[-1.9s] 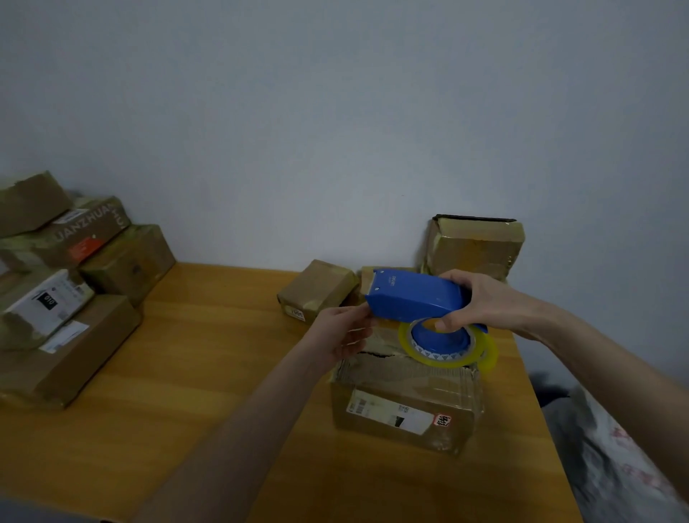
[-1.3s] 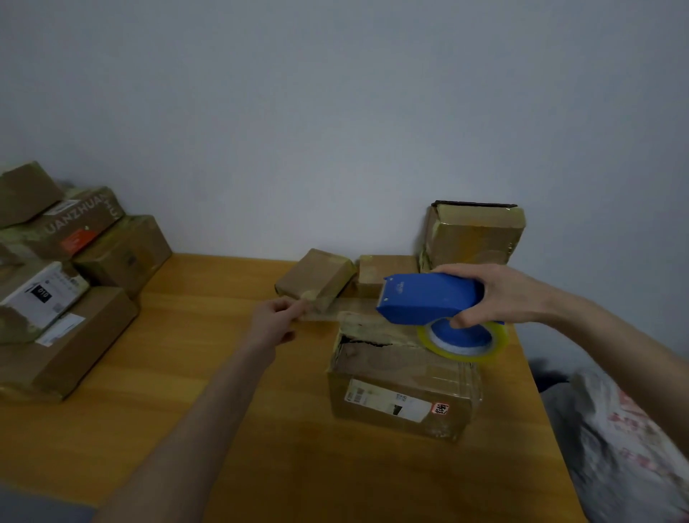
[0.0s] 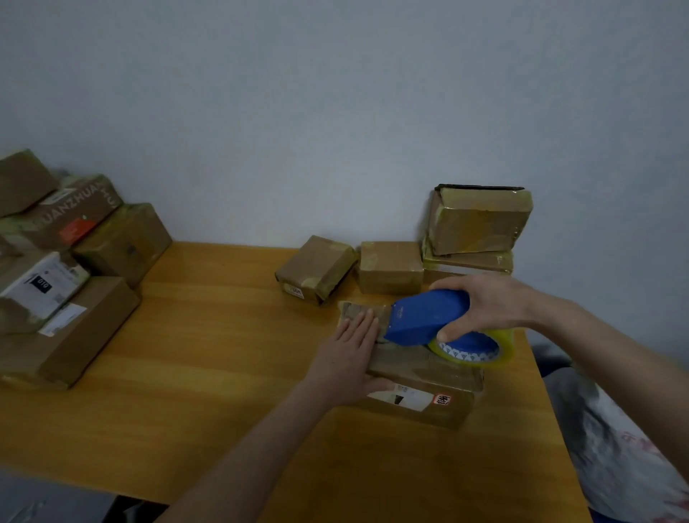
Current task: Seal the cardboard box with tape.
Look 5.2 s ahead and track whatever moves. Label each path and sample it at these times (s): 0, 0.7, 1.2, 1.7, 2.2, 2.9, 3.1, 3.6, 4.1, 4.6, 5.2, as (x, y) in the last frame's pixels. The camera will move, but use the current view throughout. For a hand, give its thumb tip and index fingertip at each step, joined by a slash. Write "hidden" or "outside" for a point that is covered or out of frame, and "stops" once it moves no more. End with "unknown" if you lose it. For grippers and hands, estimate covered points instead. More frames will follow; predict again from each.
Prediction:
blue tape dispenser with tape roll: (450, 326) (496, 330) (535, 367) (506, 366) (535, 375) (514, 375) (518, 379) (530, 380) (493, 332) (482, 303) (474, 287)
long cardboard box with white label and red sticker: (409, 369) (408, 365) (405, 362) (382, 357) (385, 354) (383, 355) (385, 356) (383, 341) (389, 326) (388, 313) (388, 314)
left hand: (398, 381)/(378, 312) (384, 371)/(378, 315) (380, 371)/(374, 316) (454, 392)/(440, 330) (445, 392)/(438, 333) (442, 395)/(438, 335) (458, 404)/(439, 339) (430, 366)/(437, 332) (394, 359)/(408, 315) (401, 326)/(403, 299) (397, 320)/(391, 287)
right hand: (432, 336)/(423, 297) (490, 336)/(465, 302) (549, 384)/(519, 335) (496, 382)/(479, 320) (538, 393)/(512, 330) (505, 385)/(471, 336) (503, 388)/(473, 342) (510, 383)/(494, 346) (485, 332)/(487, 295) (470, 301)/(478, 265) (465, 288)/(466, 246)

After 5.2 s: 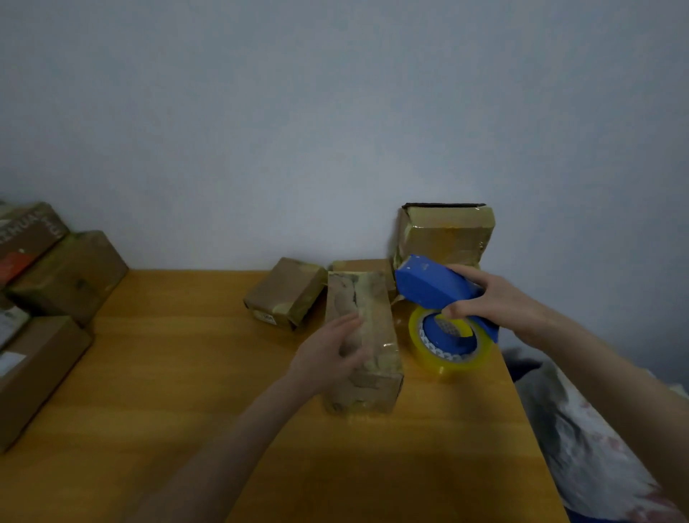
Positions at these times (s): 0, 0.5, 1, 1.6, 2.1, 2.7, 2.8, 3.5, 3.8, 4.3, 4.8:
blue tape dispenser with tape roll: (446, 311) (424, 340) (464, 368) (465, 371) (448, 374) (440, 388) (442, 388) (457, 401) (442, 391) (462, 394) (447, 428)
left hand: (372, 347)/(364, 312) (361, 333)/(365, 339) (299, 347)/(297, 361) (306, 355)/(307, 369) (313, 363)/(314, 379) (364, 390)/(372, 349) (363, 393)/(373, 350) (358, 396)/(375, 352) (359, 394)/(374, 349) (363, 395)/(375, 350) (302, 370)/(301, 339)
right hand: (438, 312)/(435, 269) (426, 353)/(404, 303) (459, 375)/(429, 320) (459, 378)/(440, 340) (446, 390)/(420, 345) (434, 412)/(415, 356) (439, 410)/(418, 352) (448, 416)/(427, 379) (431, 402)/(408, 365) (438, 383)/(433, 365) (439, 405)/(449, 397)

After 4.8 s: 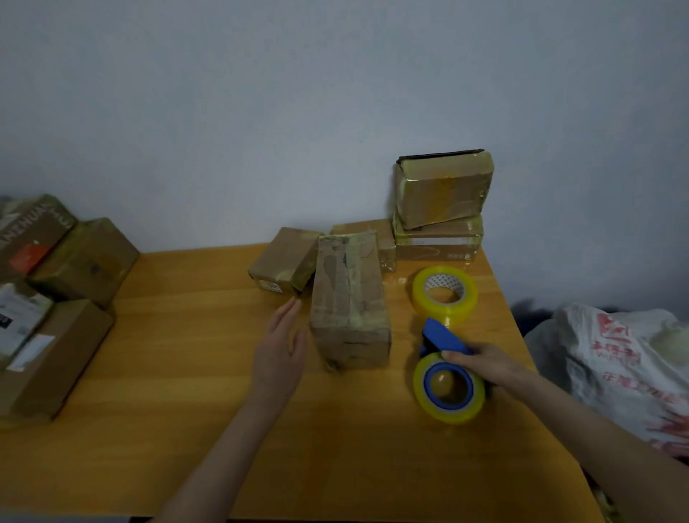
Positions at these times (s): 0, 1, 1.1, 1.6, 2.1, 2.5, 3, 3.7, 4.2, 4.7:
long cardboard box with white label and red sticker: (350, 299) (347, 302) (346, 301) (348, 297) (349, 298) (348, 300) (338, 308) (320, 316) (310, 317) (363, 327)
left hand: (303, 327)/(300, 299) (320, 329)/(316, 311) (320, 332)/(315, 310) (348, 329)/(310, 294) (336, 331)/(320, 296) (329, 342)/(322, 333) (301, 301)/(297, 290) (297, 322)/(298, 315) (294, 320)/(284, 308) (354, 343)/(331, 314)
right hand: (441, 353)/(452, 346) (377, 323)/(378, 309) (378, 327)/(381, 303) (347, 327)/(381, 289) (373, 334)/(372, 286) (369, 331)/(372, 284) (346, 353)/(347, 304) (353, 309)/(357, 273) (341, 300)/(361, 265) (380, 340)/(400, 331)

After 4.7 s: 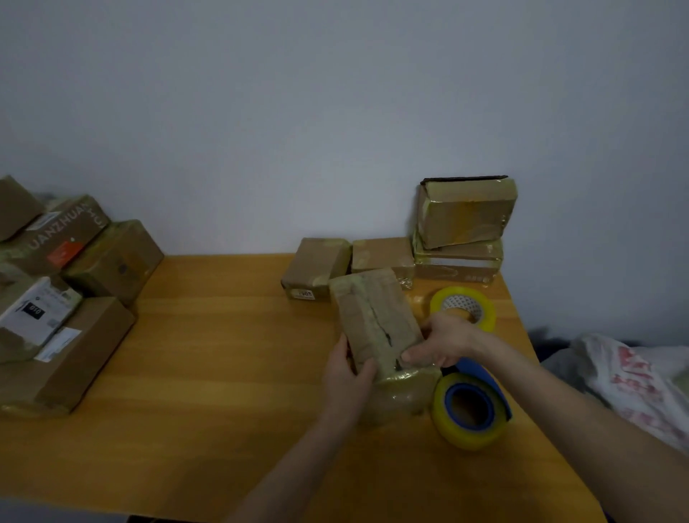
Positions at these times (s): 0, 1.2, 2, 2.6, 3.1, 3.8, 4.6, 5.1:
blue tape dispenser with tape roll: (470, 403) (473, 305) (451, 321) (473, 340) (460, 353) (457, 360) (478, 370) (466, 363)
long cardboard box with white label and red sticker: (383, 343) (369, 325) (369, 325) (369, 325) (369, 325) (369, 322) stops
left hand: (374, 358)/(352, 327) (373, 274)/(353, 272) (306, 310)/(307, 321) (316, 333)/(316, 348) (324, 342)/(322, 359) (388, 367)/(395, 321) (385, 378)/(396, 331) (388, 378)/(398, 331)
right hand: (400, 357)/(419, 349) (472, 313)/(467, 282) (453, 330)/(426, 291) (486, 350)/(459, 316) (473, 370)/(444, 328) (447, 379)/(443, 341) (467, 383)/(439, 341) (446, 373)/(431, 342)

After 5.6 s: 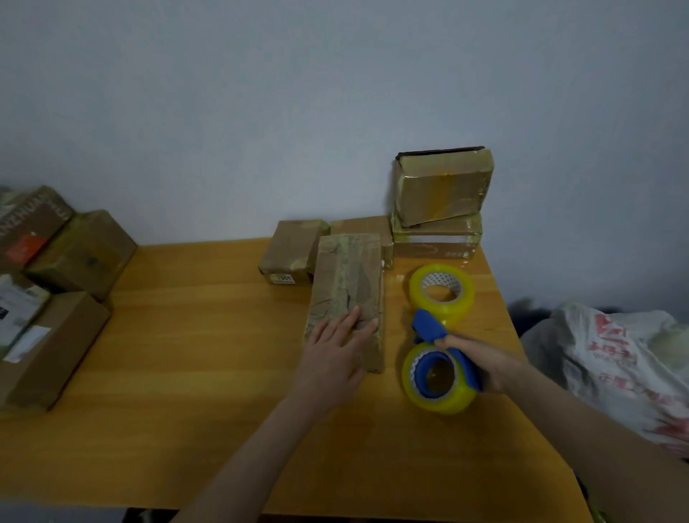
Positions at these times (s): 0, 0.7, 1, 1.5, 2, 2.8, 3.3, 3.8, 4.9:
left hand: (366, 361)/(376, 313) (316, 316)/(315, 305) (314, 331)/(311, 310) (331, 344)/(307, 314) (317, 338)/(308, 300) (320, 306)/(321, 307) (344, 314)/(315, 301) (315, 300)/(309, 295) (333, 347)/(296, 303)
right hand: (429, 349)/(434, 352) (361, 320)/(371, 317) (371, 325)/(373, 327) (354, 344)/(385, 304) (361, 333)/(379, 281) (360, 307)/(378, 311) (350, 313)/(372, 309) (371, 314)/(381, 314) (355, 350)/(371, 310)

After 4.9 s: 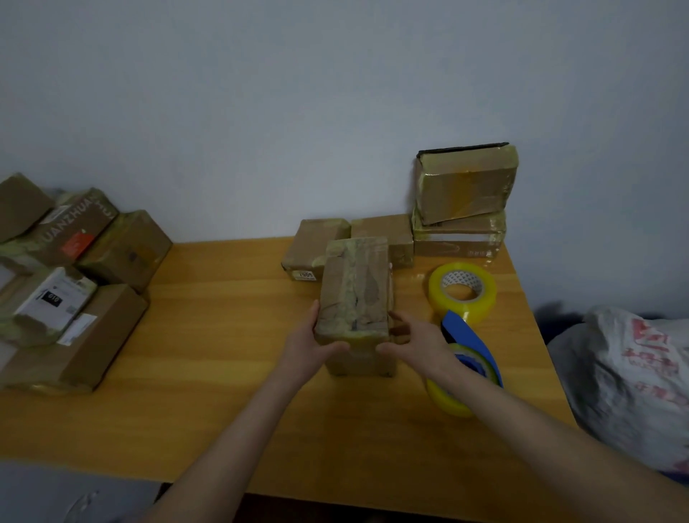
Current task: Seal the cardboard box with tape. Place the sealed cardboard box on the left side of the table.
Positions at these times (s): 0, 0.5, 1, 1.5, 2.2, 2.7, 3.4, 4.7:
long cardboard box with white label and red sticker: (356, 305) (353, 304) (346, 303) (366, 327) (328, 309) (246, 300) (146, 233) (123, 243)
left hand: (350, 341)/(315, 297) (344, 322)/(316, 290) (317, 312)/(304, 290) (336, 359)/(344, 311) (294, 311)/(265, 308) (246, 309)/(218, 293) (134, 251)/(123, 231) (283, 255)/(267, 240)
right hand: (371, 345)/(388, 306) (351, 348)/(366, 327) (345, 361)/(353, 327) (376, 271)/(398, 260) (367, 286)/(386, 261) (269, 306)/(286, 298) (165, 258)/(182, 254) (310, 256)/(336, 250)

